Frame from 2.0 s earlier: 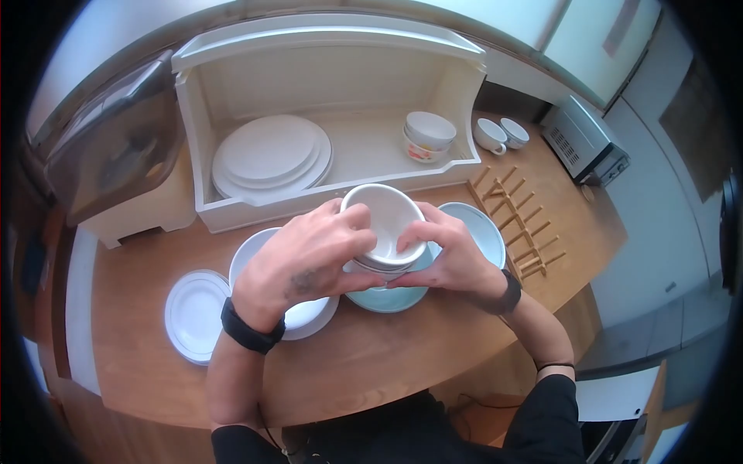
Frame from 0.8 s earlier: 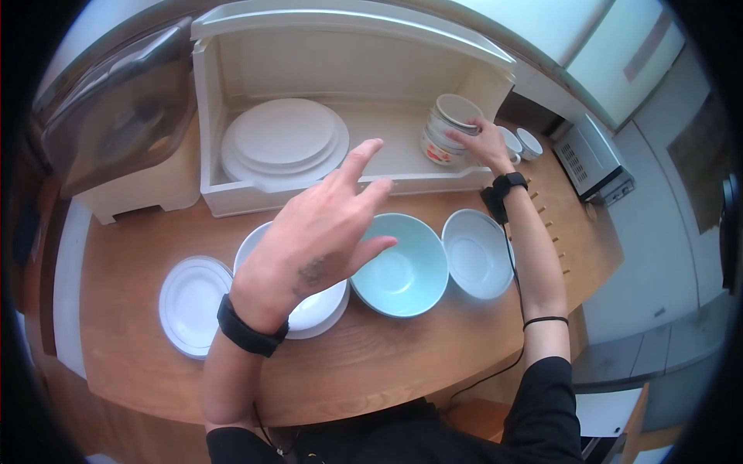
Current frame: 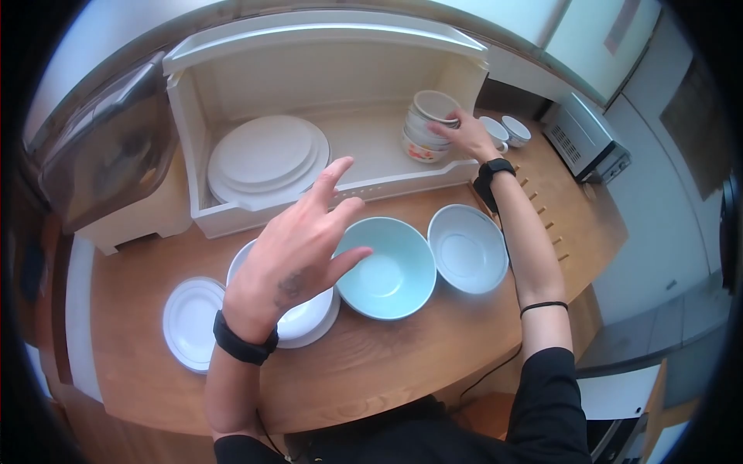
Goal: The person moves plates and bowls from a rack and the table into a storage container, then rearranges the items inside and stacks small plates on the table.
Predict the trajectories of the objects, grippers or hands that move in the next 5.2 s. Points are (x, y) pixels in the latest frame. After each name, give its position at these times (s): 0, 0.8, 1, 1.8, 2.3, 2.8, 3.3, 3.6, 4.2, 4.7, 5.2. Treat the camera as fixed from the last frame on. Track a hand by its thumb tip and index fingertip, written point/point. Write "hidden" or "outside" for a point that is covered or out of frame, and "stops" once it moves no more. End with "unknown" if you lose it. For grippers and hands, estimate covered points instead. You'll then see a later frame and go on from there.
floral-patterned bowl stack: (424, 145) (424, 145) (424, 145) (424, 145) (424, 145) (424, 145) (424, 145) (424, 145) (419, 148) (426, 146) (440, 140)
left hand: (363, 252)/(359, 210) (367, 253)/(366, 216) (365, 253)/(361, 217) (359, 248)/(356, 212) (361, 250)/(357, 215) (355, 252)/(351, 217) (352, 251)/(349, 218) (353, 252)/(350, 219) (353, 254)/(352, 222) (344, 251)/(341, 217) (289, 256)/(287, 234)
right hand: (428, 127)/(449, 122) (433, 124)/(447, 122) (436, 123)/(447, 118) (453, 117)/(454, 126) (454, 119)/(458, 125) (456, 111)/(461, 107) (417, 124)/(434, 94) (418, 137)/(432, 91) (426, 155)/(406, 135) (431, 148)/(416, 131) (396, 242)/(397, 219)

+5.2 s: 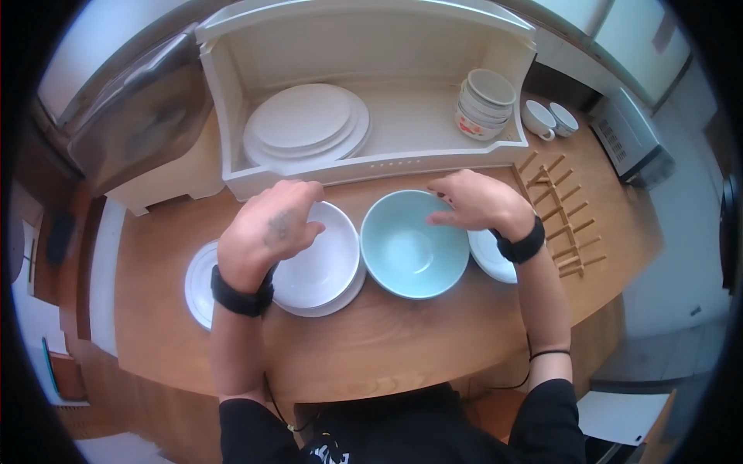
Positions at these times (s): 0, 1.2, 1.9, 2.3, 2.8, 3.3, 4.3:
pale blue shallow bowl: (493, 255) (480, 133) (410, 109) (420, 115) (392, 133) stops
stacked turquoise bowls: (414, 244) (414, 244) (414, 244) (414, 244) (420, 243) (435, 113) (416, 108)
left hand: (316, 222)/(316, 200) (350, 234)/(344, 205) (387, 300)/(380, 235) (389, 301)/(388, 229) (397, 295)/(402, 199) (385, 282)/(376, 210) (381, 277)/(368, 228)
right hand: (430, 219)/(433, 194) (509, 142)/(503, 144) (441, 124)/(442, 125) (453, 128)/(465, 131) (427, 211)/(432, 205) (458, 117)/(455, 126) (446, 114)/(446, 130)

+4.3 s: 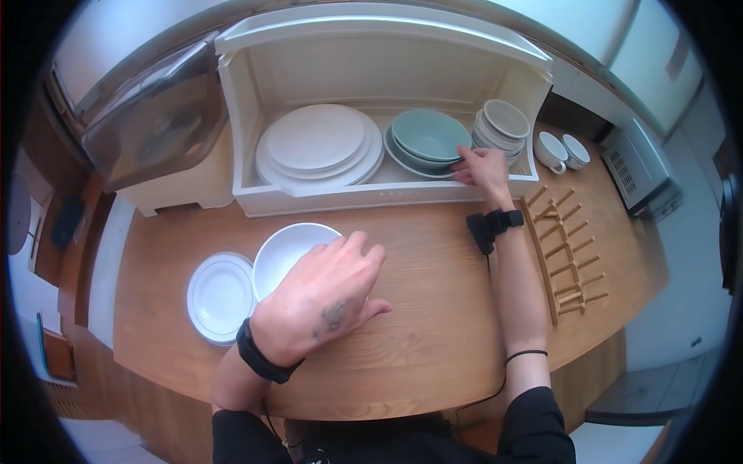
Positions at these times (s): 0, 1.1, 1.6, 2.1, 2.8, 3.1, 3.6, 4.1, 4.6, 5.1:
stacked turquoise bowls: (428, 139) (418, 160) stops
wide white bowls: (295, 263) (295, 263) (323, 290) (388, 169) (436, 131) (435, 132) (430, 133) (432, 133) (433, 130) (436, 126)
left hand: (380, 308)/(371, 259) (264, 246)/(258, 239) (293, 253)/(294, 245) (279, 206)/(275, 213) (310, 249)/(294, 243) stops
right hand: (459, 146)/(458, 161) (418, 160)/(431, 155) (354, 261)/(367, 261) (427, 164)/(420, 166) (465, 134)/(460, 150) (459, 140)/(467, 163) (441, 160)/(448, 153) (441, 163)/(446, 153) (423, 173)/(440, 153) (426, 173)/(440, 149)

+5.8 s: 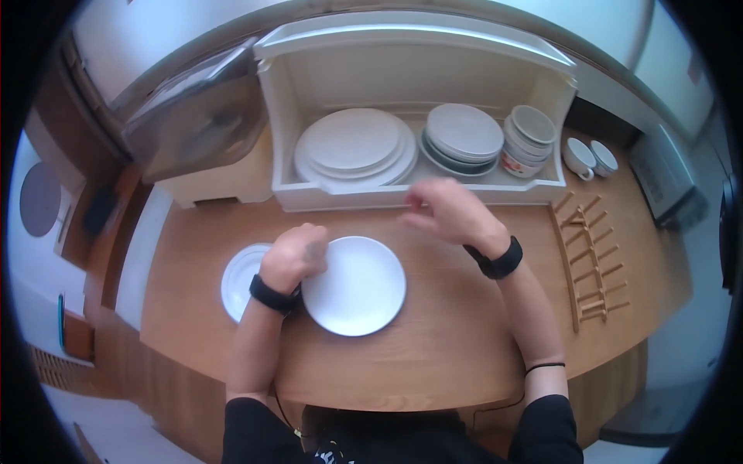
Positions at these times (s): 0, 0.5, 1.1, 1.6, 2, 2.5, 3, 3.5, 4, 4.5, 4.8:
plain white plate: (354, 285) (369, 294) (360, 270) (376, 144) (366, 139) (355, 139) (347, 136) stops
left hand: (322, 258)/(318, 250) (330, 263)/(333, 256) (329, 231)/(325, 222) (266, 207)/(264, 207) (269, 218)/(255, 213) (281, 219)/(271, 211) (301, 223)/(291, 221) stops
right hand: (405, 219)/(414, 203) (390, 270)/(398, 265) (387, 252)/(383, 250) (405, 153)/(403, 158) (388, 142)/(392, 151) (382, 165)/(400, 163) (371, 157)/(375, 146) (364, 161)/(375, 156) (358, 163)/(370, 156) (341, 172)/(369, 133) (332, 171)/(368, 122)

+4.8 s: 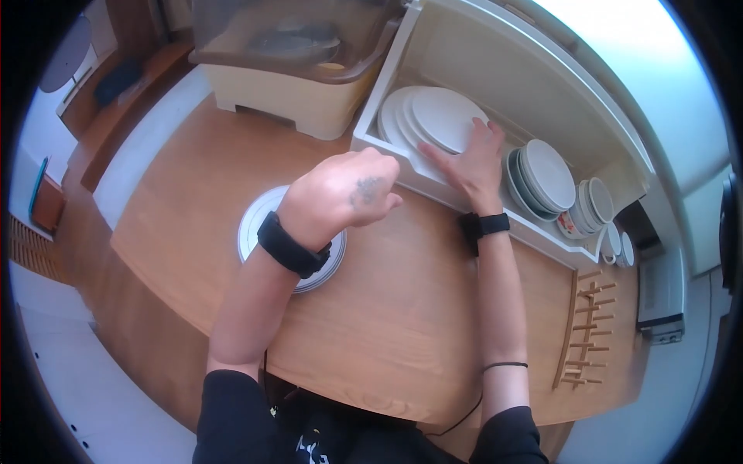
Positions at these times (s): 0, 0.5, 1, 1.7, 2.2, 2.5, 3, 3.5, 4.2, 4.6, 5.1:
plain white plate: (448, 119) (450, 121) (452, 122) (461, 124) (463, 126) (463, 124) (465, 125) (459, 119) (453, 126) (459, 123) (451, 120)
left hand: (395, 199)/(379, 184) (397, 197)/(380, 182) (395, 201)/(384, 182) (412, 188)/(402, 185) (448, 176)/(416, 181) (454, 173)/(413, 180) (446, 164)/(408, 176) (428, 119)/(382, 132) (356, 87)/(329, 95) (368, 108)/(341, 113) (391, 124)/(359, 126)
right hand: (425, 148)/(478, 120) (429, 151)/(481, 123) (431, 152)/(479, 122) (504, 142)/(510, 140) (478, 168)/(497, 150) (476, 166)/(496, 148) (472, 165)/(499, 144) (440, 158)/(471, 107) (412, 111)/(435, 89) (436, 115)/(460, 85) (446, 165)/(468, 128)

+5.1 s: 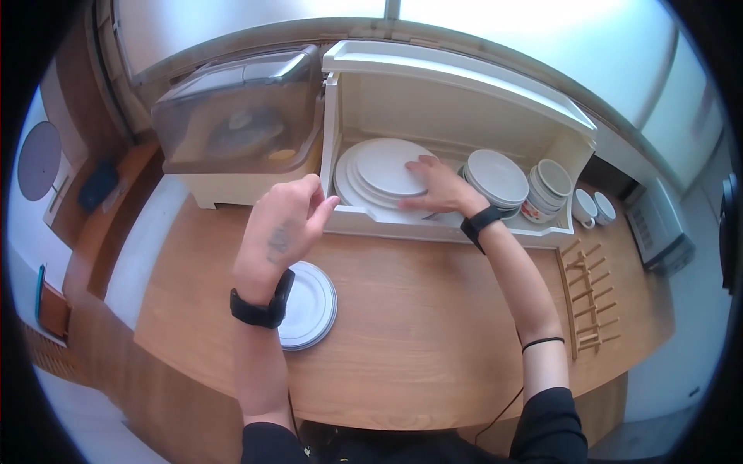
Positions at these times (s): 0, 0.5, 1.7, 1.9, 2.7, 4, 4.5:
left hand: (334, 198)/(311, 206) (341, 202)/(319, 211) (347, 213)/(329, 218) (347, 212)/(329, 217) (348, 214)/(328, 217) (350, 219)/(335, 222) (351, 220)/(334, 221)
right hand: (399, 206)/(410, 167) (398, 197)/(418, 168) (398, 194)/(426, 183) (398, 194)/(425, 181) (426, 173)/(436, 172) (403, 203)/(434, 162) (400, 208)/(433, 157)

